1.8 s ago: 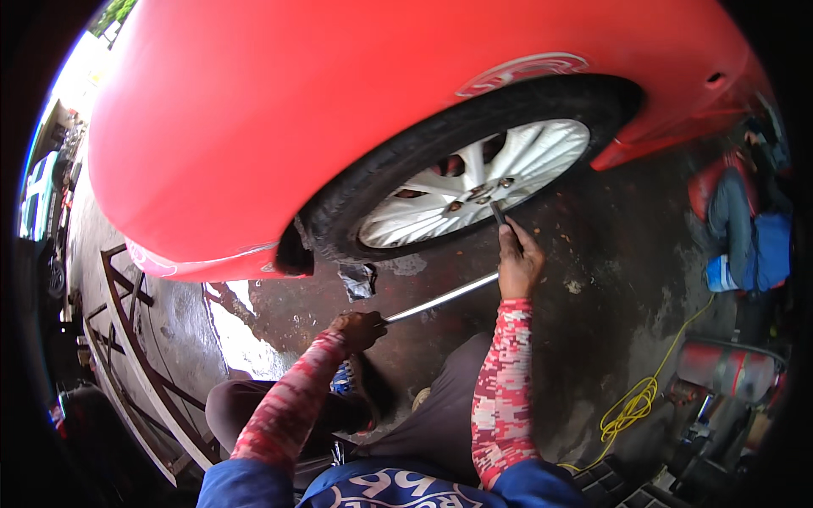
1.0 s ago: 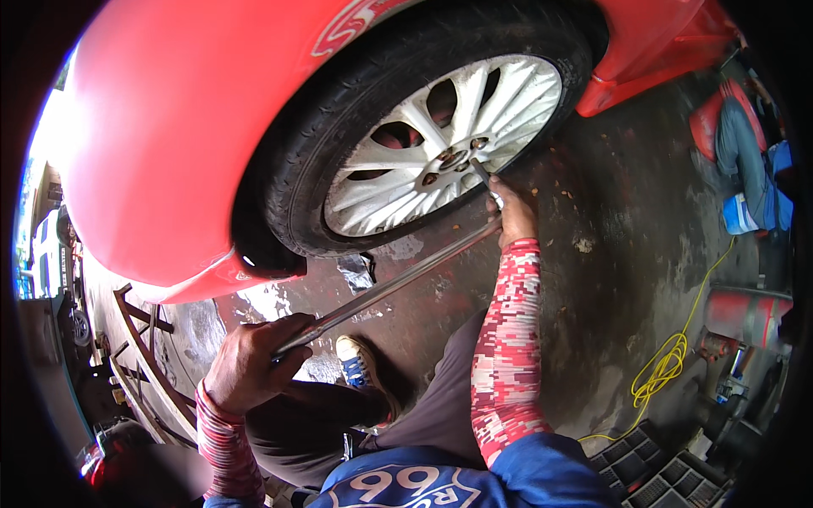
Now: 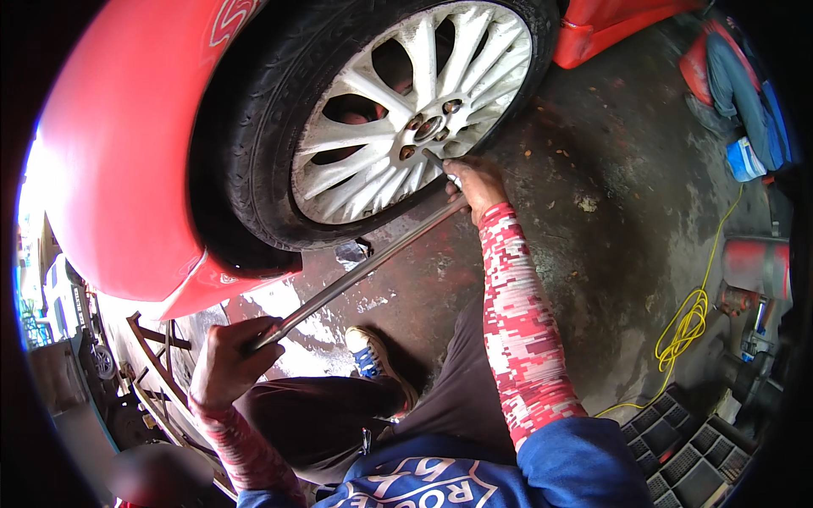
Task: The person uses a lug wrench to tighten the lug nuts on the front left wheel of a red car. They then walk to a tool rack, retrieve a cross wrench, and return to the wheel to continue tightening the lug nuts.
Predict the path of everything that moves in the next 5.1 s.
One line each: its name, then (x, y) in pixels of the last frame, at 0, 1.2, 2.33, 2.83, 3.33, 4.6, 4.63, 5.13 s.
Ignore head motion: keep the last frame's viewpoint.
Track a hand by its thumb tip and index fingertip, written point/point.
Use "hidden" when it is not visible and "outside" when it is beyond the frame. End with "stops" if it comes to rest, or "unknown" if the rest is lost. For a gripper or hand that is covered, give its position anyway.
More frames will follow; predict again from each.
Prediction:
long chrome lug wrench with socket: (362, 271) (347, 289) (348, 289) (350, 291) (369, 296) (372, 305) (370, 307) (377, 295)
left hand: (277, 351)/(275, 328) (264, 384)/(264, 344) (271, 376)/(261, 345) (263, 374)/(256, 344) (288, 374)/(278, 364) (295, 384)/(290, 376) (294, 384)/(289, 377) (295, 377)/(288, 369)
right hand: (446, 161)/(446, 166) (429, 168)/(428, 167) (497, 140)/(478, 148) (510, 150)/(508, 154) (481, 169)/(460, 182) (340, 308)/(328, 335) (339, 310)/(329, 343) (332, 303)/(320, 332)

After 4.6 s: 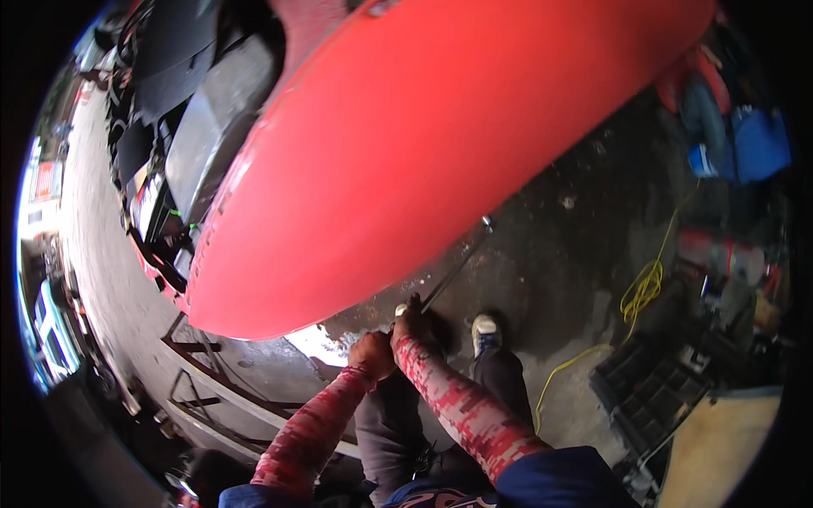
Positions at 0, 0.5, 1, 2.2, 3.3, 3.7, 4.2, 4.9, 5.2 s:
long chrome lug wrench with socket: (438, 288) (438, 279) (433, 278) (433, 261) (457, 266) (457, 283) (471, 269) (476, 233) (461, 230)
left hand: (400, 351)/(389, 347) (393, 346)/(381, 342) (383, 338)/(376, 336) (401, 307)/(396, 297) (424, 289)/(407, 296) (424, 345)/(426, 330) (483, 339)/(459, 290) (593, 250)/(582, 258) (575, 266)/(554, 278)
right hand: (413, 292)/(402, 316) (410, 289)/(396, 310) (405, 287)/(394, 304) (395, 277)/(404, 279) (494, 218)/(489, 221) (484, 205)/(477, 209) (477, 200)/(469, 205) (464, 191)/(458, 199) (454, 201)/(450, 196)

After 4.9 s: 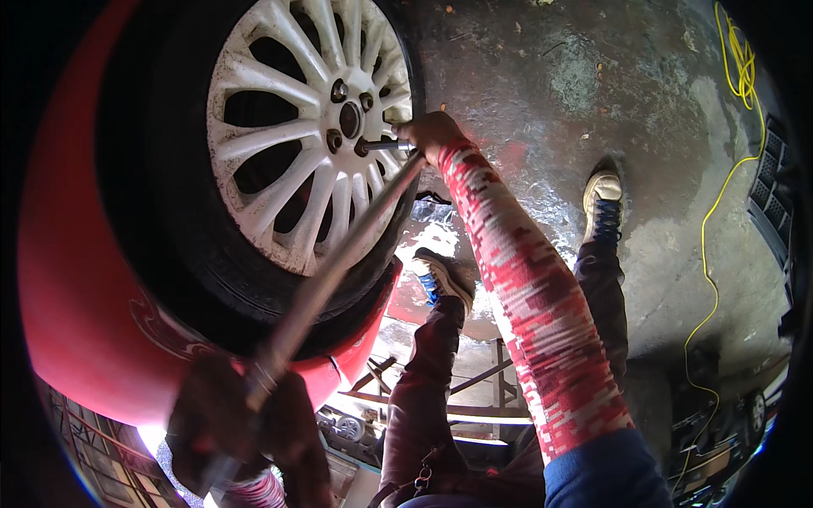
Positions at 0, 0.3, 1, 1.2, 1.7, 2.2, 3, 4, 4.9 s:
long chrome lug wrench with socket: (340, 264) (343, 259) (425, 255) (458, 216) (457, 186) (478, 229) (411, 235) (427, 226) (437, 226)
left hand: (197, 448)/(257, 416) (226, 460)/(258, 451) (417, 407)/(420, 388) (456, 330)/(442, 305) (488, 210)/(479, 224) (476, 302)/(466, 296) (397, 374)/(397, 330) (412, 392)/(420, 363) (435, 387)/(427, 357)
right hand: (395, 131)/(404, 140) (410, 141)/(406, 137) (403, 283)/(402, 287) (438, 254)/(449, 253) (400, 146)/(406, 135) (468, 110)/(474, 117) (408, 80)/(416, 95) (413, 91)/(418, 102) (413, 87)/(419, 100)

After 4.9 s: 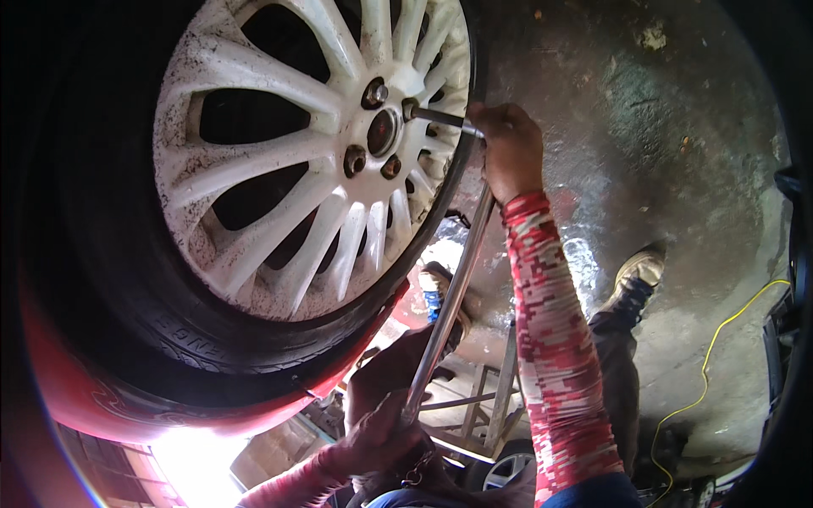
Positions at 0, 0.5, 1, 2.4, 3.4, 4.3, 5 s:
long chrome lug wrench with socket: (457, 287) (441, 286) (454, 290) (458, 284) (459, 257) (480, 234) (481, 228)
left hand: (408, 440)/(409, 405) (395, 444)/(400, 412) (416, 429)/(414, 413) (478, 271)/(468, 235) (478, 263)/(465, 227) (488, 240)/(478, 216) (502, 220)/(491, 209)
right hand: (474, 103)/(476, 120) (475, 105)/(482, 121) (469, 108)/(477, 125) (576, 191)/(580, 178) (477, 109)/(494, 111) (450, 118)/(463, 113) (449, 115)/(458, 111)

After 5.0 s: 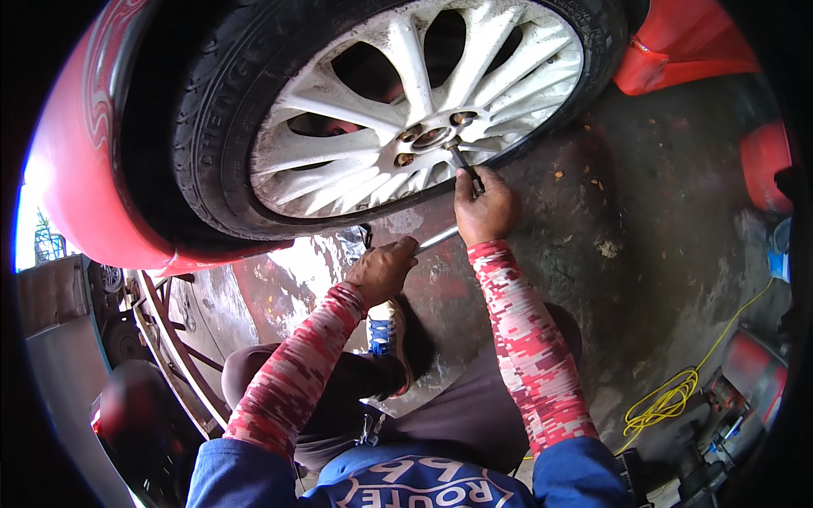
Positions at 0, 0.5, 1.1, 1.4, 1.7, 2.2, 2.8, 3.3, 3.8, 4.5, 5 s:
long chrome lug wrench with socket: (400, 253) (405, 258) (404, 258) (373, 269) (365, 283) (351, 286) (334, 274) (328, 274) (329, 275) (327, 275) (344, 272)
left hand: (413, 261)/(412, 248) (431, 255)/(416, 255) (424, 257)/(410, 260) (383, 289)/(373, 272) (324, 327)/(320, 301) (227, 389)/(225, 347) (215, 325)/(208, 308) (201, 295)/(201, 294) (200, 294)/(203, 296) (206, 287)/(213, 297) (246, 347)/(232, 317)
right hand: (462, 170)/(468, 174) (462, 172)/(469, 169) (464, 174)/(470, 174) (463, 168)/(460, 175) (466, 165)/(461, 168) (471, 160)/(463, 162) (466, 164)/(462, 165) (466, 161)/(463, 166) (466, 156)/(465, 167) (547, 266)/(521, 256) (522, 187)/(499, 184)

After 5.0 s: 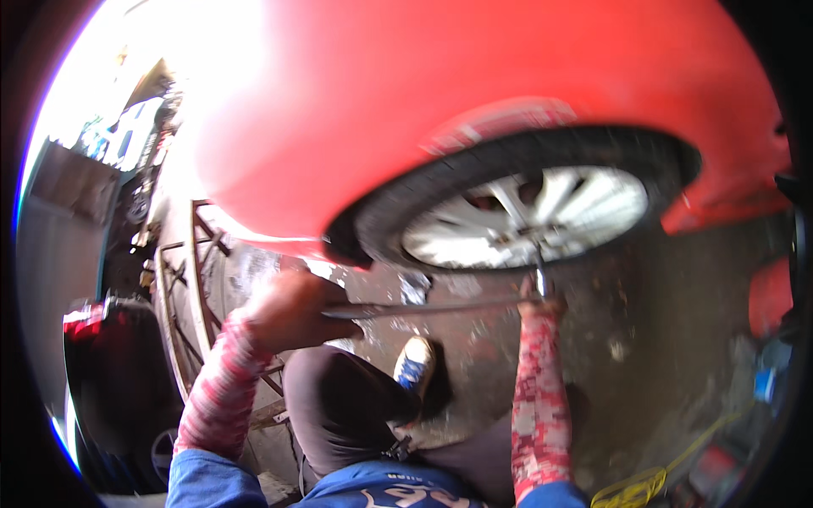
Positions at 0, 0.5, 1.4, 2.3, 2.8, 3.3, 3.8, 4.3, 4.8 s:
long chrome lug wrench with socket: (426, 309) (417, 312) (431, 326) (443, 318) (446, 317) (447, 311) (464, 313) (474, 313) (484, 306)
left hand: (354, 337)/(346, 309) (359, 335)/(347, 316) (344, 343)/(340, 329) (335, 337)/(342, 318) (344, 334)/(354, 311) (368, 336)/(374, 316) (414, 327)/(392, 326) (428, 326)/(417, 323) (438, 329)/(425, 323)
right hand: (567, 286)/(550, 278) (475, 284)/(459, 290) (408, 308)/(384, 322) (410, 299)/(398, 306) (402, 299)/(407, 310) (400, 295)/(408, 310) (539, 283)/(549, 299) (540, 274)/(540, 280) (540, 267)/(544, 278)

